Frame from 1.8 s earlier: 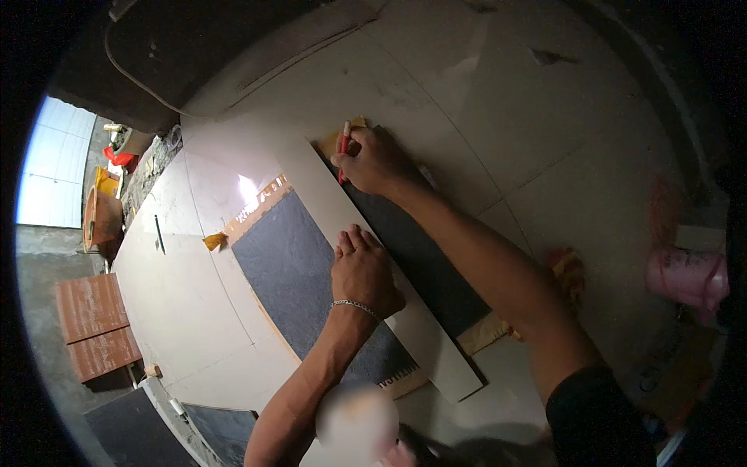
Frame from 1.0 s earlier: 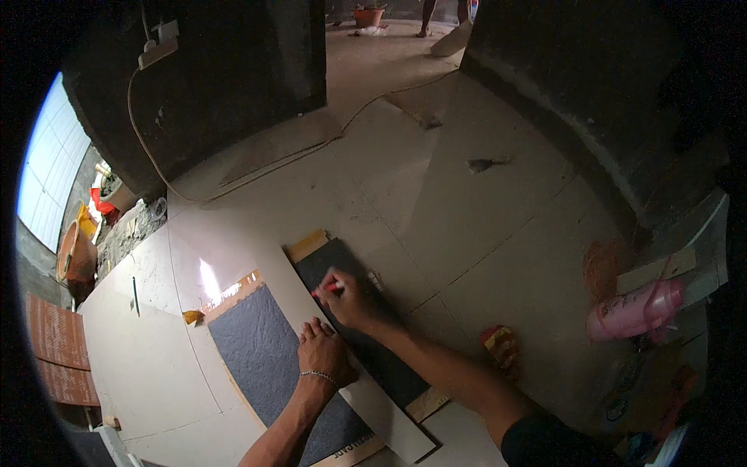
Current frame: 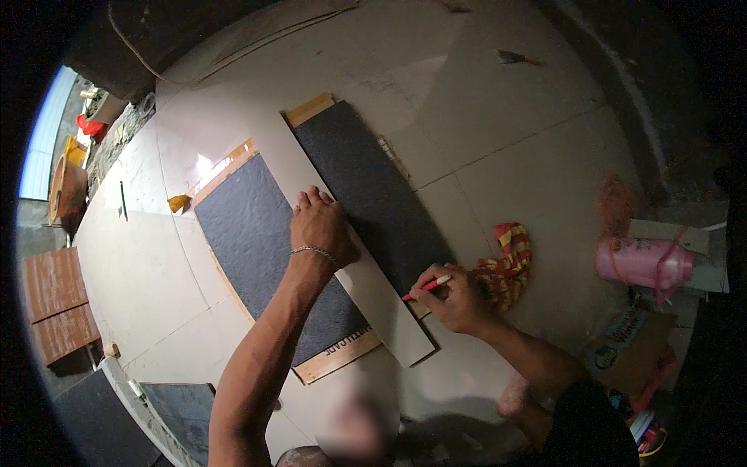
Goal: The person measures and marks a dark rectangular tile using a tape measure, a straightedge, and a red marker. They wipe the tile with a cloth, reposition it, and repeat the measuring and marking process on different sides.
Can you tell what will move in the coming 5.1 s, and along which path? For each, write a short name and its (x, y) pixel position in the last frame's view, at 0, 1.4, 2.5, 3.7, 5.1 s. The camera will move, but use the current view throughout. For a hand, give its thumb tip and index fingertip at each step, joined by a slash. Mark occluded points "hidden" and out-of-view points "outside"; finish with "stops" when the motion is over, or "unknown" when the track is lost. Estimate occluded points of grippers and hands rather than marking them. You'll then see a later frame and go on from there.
red marker: (427, 287) (316, 133) (363, 194) (451, 315) hidden
long beige straightedge strip: (338, 239) (338, 239) (338, 239) (338, 239) (218, 301)
left hand: (346, 246)/(317, 208) (343, 241)/(321, 198) (345, 246)/(319, 200) (348, 248)/(320, 207) (250, 293)/(208, 310)
right hand: (415, 290)/(424, 288) (315, 134)/(324, 135) (355, 199)/(367, 199) (435, 313)/(443, 315) (301, 408)/(321, 370)

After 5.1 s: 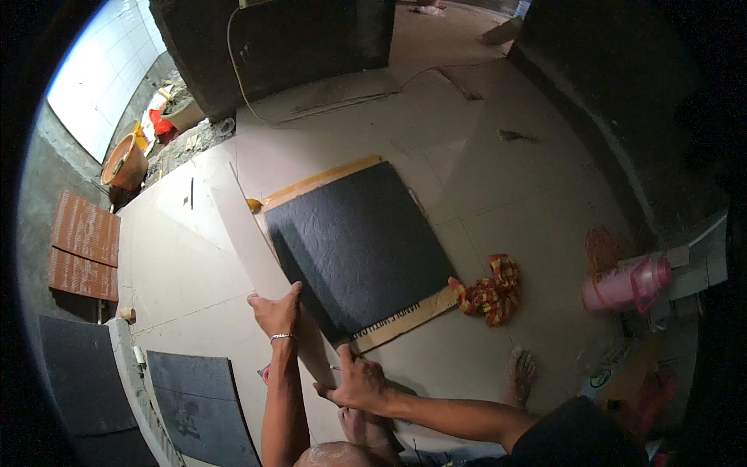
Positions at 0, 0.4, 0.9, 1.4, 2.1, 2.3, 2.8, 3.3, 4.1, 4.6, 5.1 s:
red marker: hidden (334, 362) (317, 376) (295, 386) (295, 386) (295, 386) (295, 386) (295, 386) (295, 386) hidden hidden
long beige straightedge strip: (270, 280) (256, 325) (272, 367) (275, 361) (271, 371) stops
dark textured tile: (360, 246) (360, 246) (360, 246) (360, 246) (360, 246) (360, 246) (359, 245) (360, 250) (363, 234) (231, 338) (223, 407)
left hand: (298, 280)/(253, 292) (278, 338)/(247, 339) (293, 378)/(265, 380) (297, 372)/(267, 377) (293, 357)/(257, 349) (338, 319)/(308, 305) (372, 306)/(351, 304) (327, 301)/(296, 307) (302, 279)/(310, 297) (236, 421)/(250, 426) (249, 459)/(260, 463)
right hand: (316, 386)/(342, 354) (324, 364)/(336, 359) (315, 366)/(319, 357) (320, 376)/(323, 353) (388, 238)/(393, 236) (438, 217)/(445, 221) (441, 251)/(459, 250) (443, 243)/(454, 250) (447, 205)/(453, 220) (282, 251)/(297, 254) (213, 342)/(231, 337)

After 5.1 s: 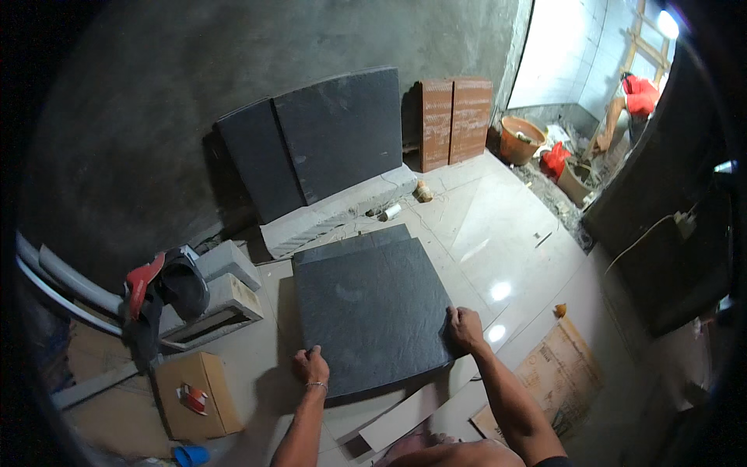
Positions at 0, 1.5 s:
dark textured tile: (372, 315) (368, 299)
left hand: (317, 344)/(307, 349) (315, 333)/(294, 331)
right hand: (450, 306)/(454, 320) (441, 285)/(454, 277)

